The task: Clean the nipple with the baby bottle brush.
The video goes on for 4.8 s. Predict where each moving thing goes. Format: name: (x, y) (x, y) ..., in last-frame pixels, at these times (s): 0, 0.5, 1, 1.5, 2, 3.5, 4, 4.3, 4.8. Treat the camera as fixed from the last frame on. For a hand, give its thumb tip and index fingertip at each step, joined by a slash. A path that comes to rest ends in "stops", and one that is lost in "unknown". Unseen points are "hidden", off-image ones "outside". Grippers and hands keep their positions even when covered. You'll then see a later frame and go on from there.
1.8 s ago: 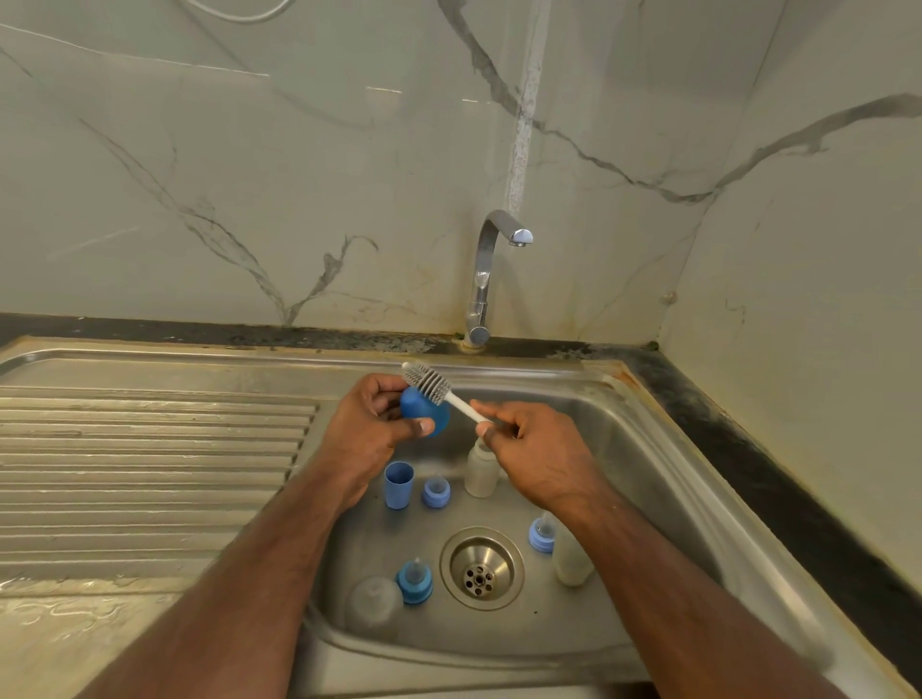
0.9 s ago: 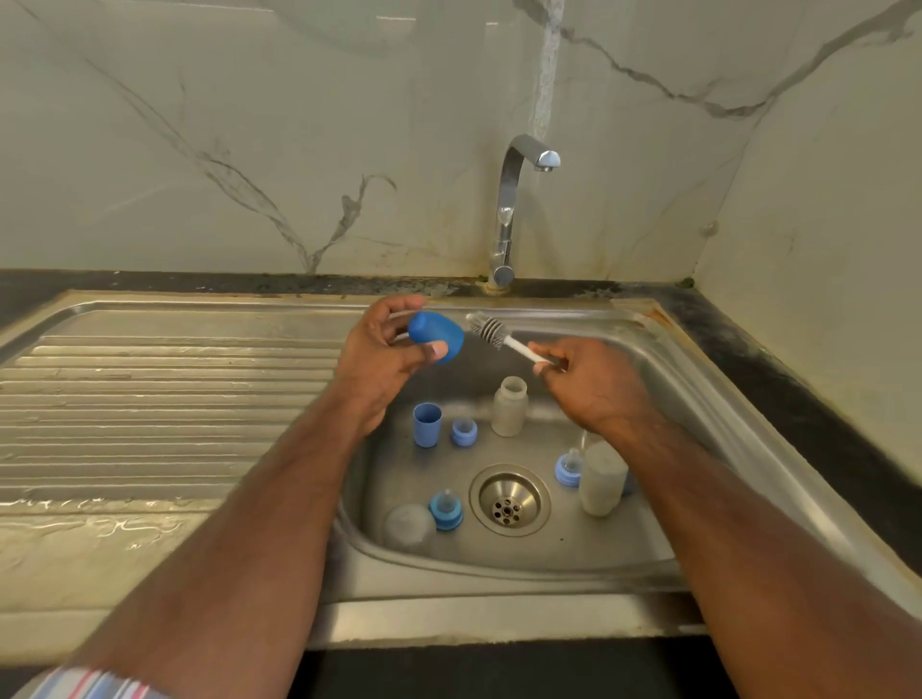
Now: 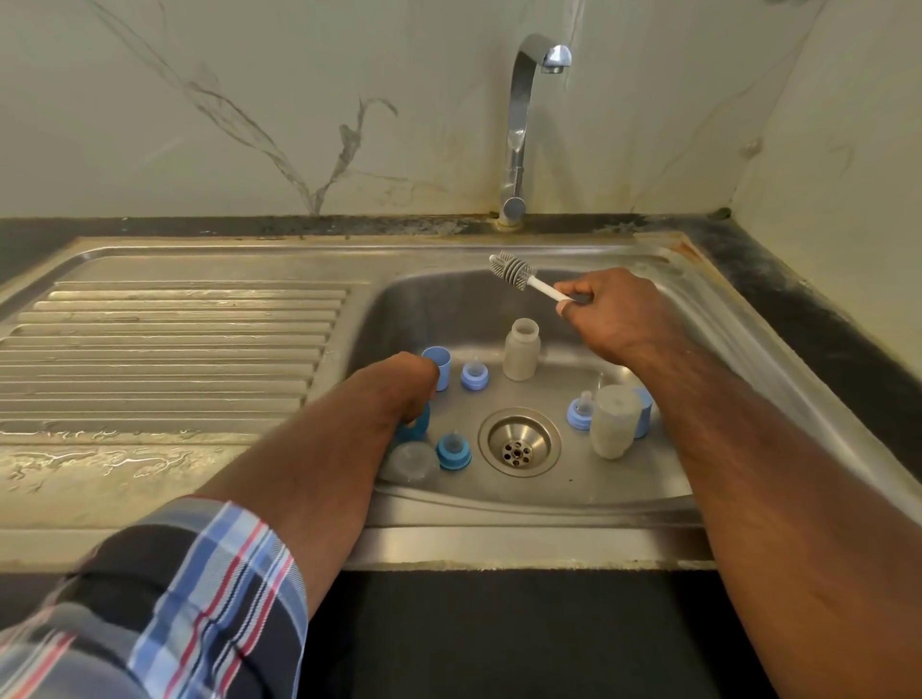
bottle brush with grey bristles and white handle: (546, 288) (543, 293) (540, 296) (540, 298) (538, 298) (516, 293) (495, 294) (494, 297) (504, 288)
clear nipple with bright blue ring: (454, 451) (454, 451) (454, 451) (454, 451) (454, 451) (433, 273) (438, 273) stops
clear baby bottle with printed pattern: (411, 463) (411, 463) (416, 446) stops
left hand: (413, 418)/(423, 383) (436, 408)/(433, 389) (432, 434)/(436, 408) (434, 433)/(435, 417) (454, 409)/(449, 395) (423, 260)/(430, 271) (426, 266)/(435, 268) (426, 272)/(434, 264) (432, 273)/(436, 260)
right hand: (560, 297)/(553, 281) (558, 301)/(549, 285) (555, 304)/(546, 287) (555, 306)/(545, 289) (554, 308)/(544, 290) (532, 305)/(518, 274) (518, 296)/(500, 274) (516, 298)/(499, 278) (524, 294)/(507, 272)

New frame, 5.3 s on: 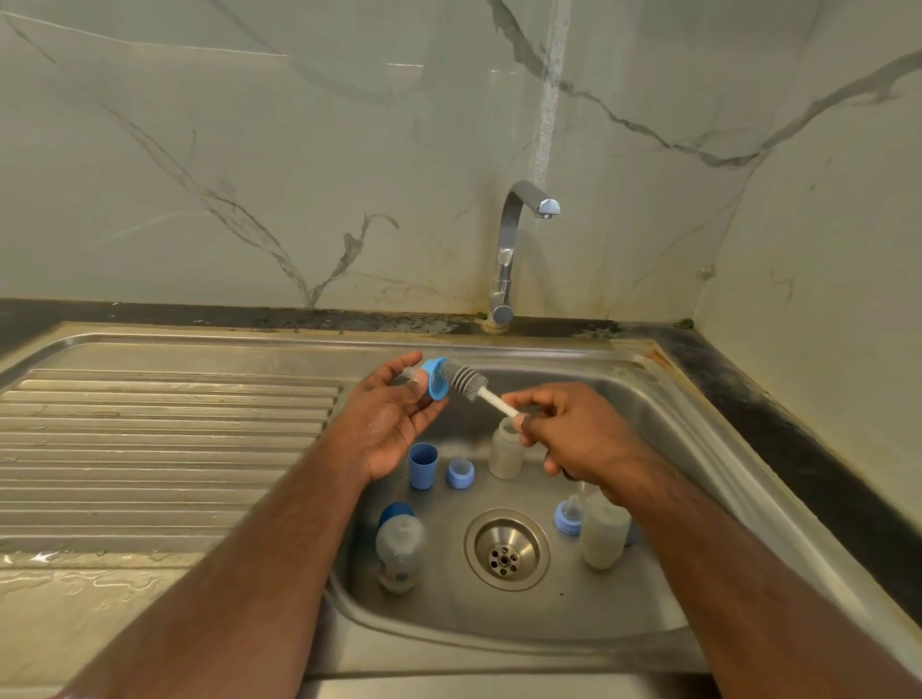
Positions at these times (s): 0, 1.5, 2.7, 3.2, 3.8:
bottle brush with grey bristles and white handle: (497, 402) (466, 410) (487, 407) (503, 405) (501, 399)
right hand: (518, 414)/(500, 394) (490, 427)/(470, 404) (503, 423)/(484, 395) (512, 418)/(496, 393) (519, 406)/(502, 380)

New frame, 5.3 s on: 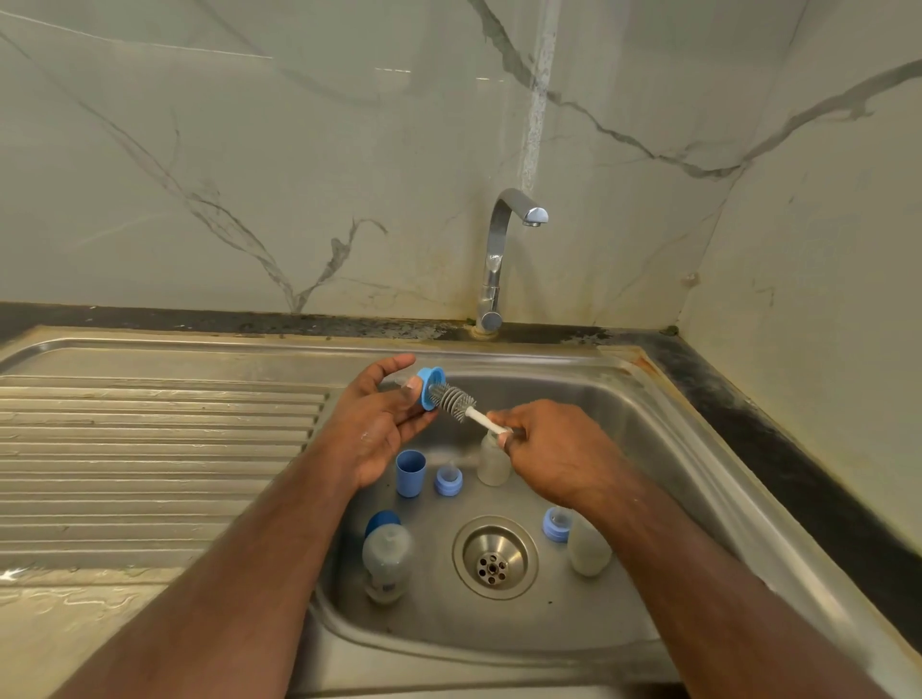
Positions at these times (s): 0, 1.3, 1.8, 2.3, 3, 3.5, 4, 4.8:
bottle brush with grey bristles and white handle: (486, 421) (475, 425) (485, 411) (483, 420) (479, 422) (470, 421) (479, 423) (497, 403)
right hand: (499, 429)/(480, 407) (491, 431)/(472, 408) (499, 421)/(481, 398) (493, 429)/(474, 406) (491, 430)/(472, 411) (484, 434)/(465, 407) (493, 430)/(474, 406) (506, 413)/(493, 385)

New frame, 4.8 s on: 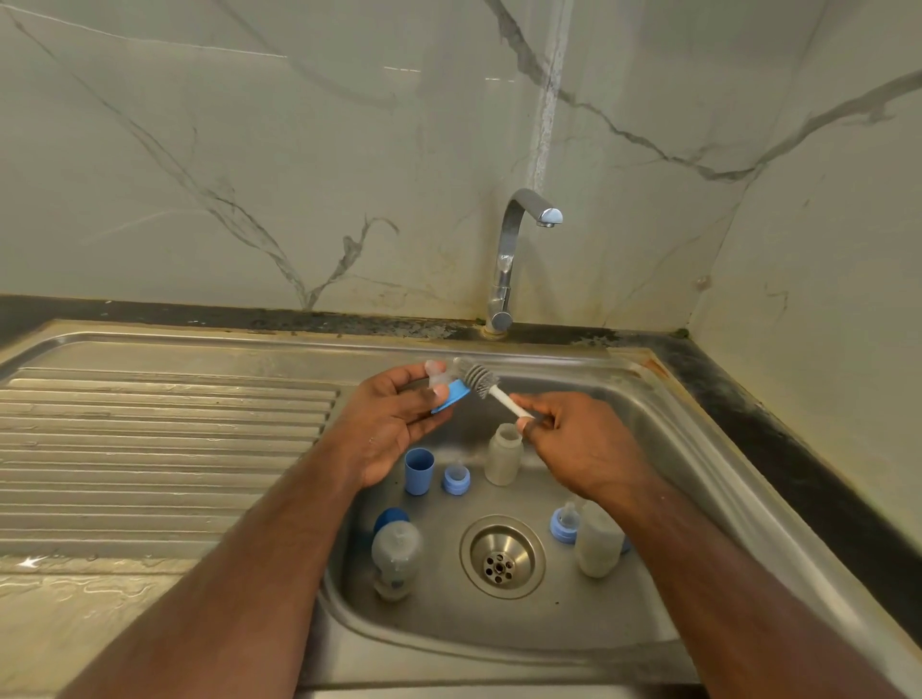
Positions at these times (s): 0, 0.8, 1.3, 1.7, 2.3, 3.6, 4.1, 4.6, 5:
bottle brush with grey bristles and white handle: (509, 402) (496, 404) (493, 398) (491, 391) (487, 400) (504, 381) (525, 381) (501, 393) (496, 397)
clear nipple with bright blue ring: (451, 392) (440, 382) (436, 372) (429, 369) (442, 384) (439, 378) (438, 373) (456, 387) (457, 394)
left hand: (443, 393)/(443, 369) (432, 380)/(438, 357) (421, 361)/(429, 361) (440, 379)/(429, 359) (457, 402)/(447, 368) (435, 370)/(437, 368) (439, 382)/(431, 361) (458, 408)/(447, 368) (457, 416)/(453, 372)
right hand: (517, 413)/(505, 385) (513, 418)/(499, 390) (503, 412)/(494, 382) (502, 405)/(495, 371) (499, 409)/(489, 377) (513, 397)/(508, 363) (530, 391)/(525, 360) (512, 403)/(504, 375) (508, 407)/(499, 382)

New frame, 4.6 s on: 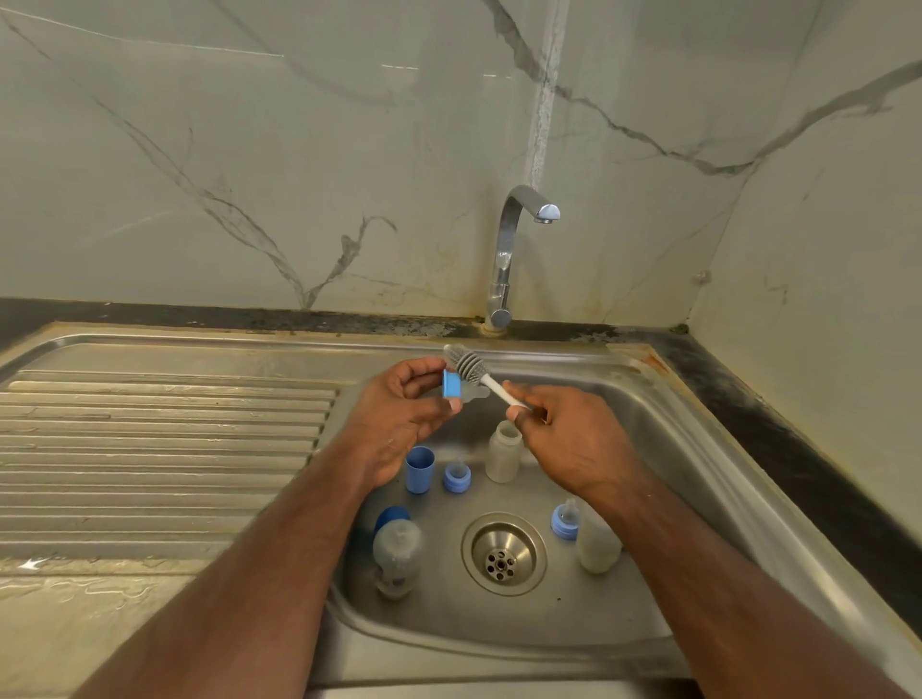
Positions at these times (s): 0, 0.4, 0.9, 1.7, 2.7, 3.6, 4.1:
clear nipple with bright blue ring: (455, 385) (457, 392) (445, 385) (436, 374) (439, 377) (448, 383) (445, 382)

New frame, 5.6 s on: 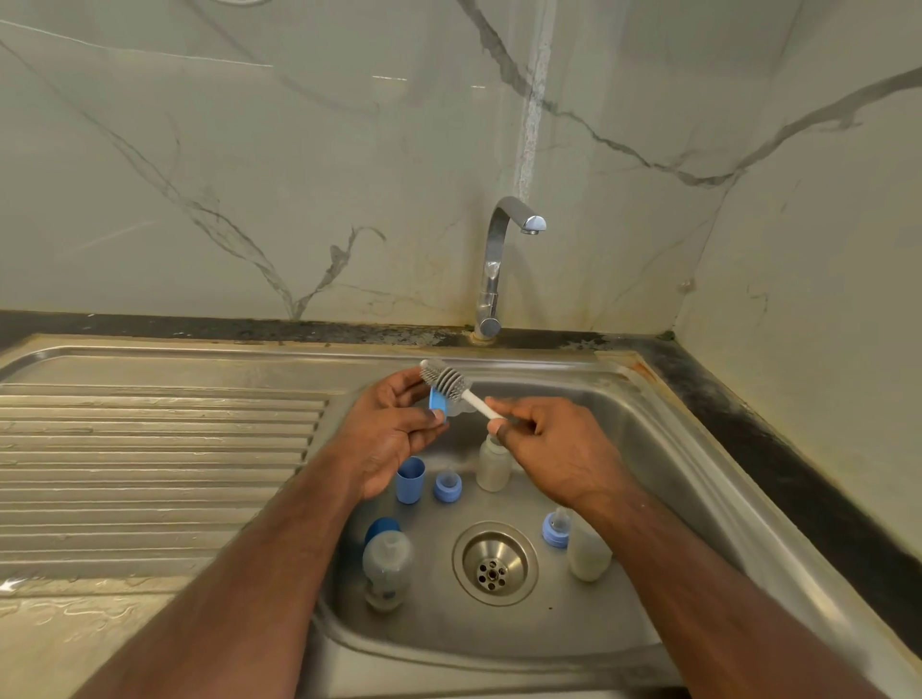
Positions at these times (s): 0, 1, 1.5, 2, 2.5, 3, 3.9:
bottle brush with grey bristles and white handle: (480, 406) (495, 403) (505, 397) (493, 399) (494, 400) (490, 404) (494, 389)
clear nipple with bright blue ring: (439, 402) (435, 397) (434, 395) (444, 395) (440, 393) (424, 389) (422, 383)
left hand: (439, 421)/(437, 374) (432, 415)/(435, 378) (439, 414)/(436, 377) (446, 414)/(443, 376) (443, 412)/(440, 371) (440, 409)/(423, 375) (426, 386)/(416, 368)
right hand: (498, 418)/(487, 392) (506, 411)/(499, 386) (516, 404)/(510, 381) (503, 407)/(495, 383) (506, 406)/(498, 383) (505, 410)/(496, 386) (504, 402)/(497, 374)

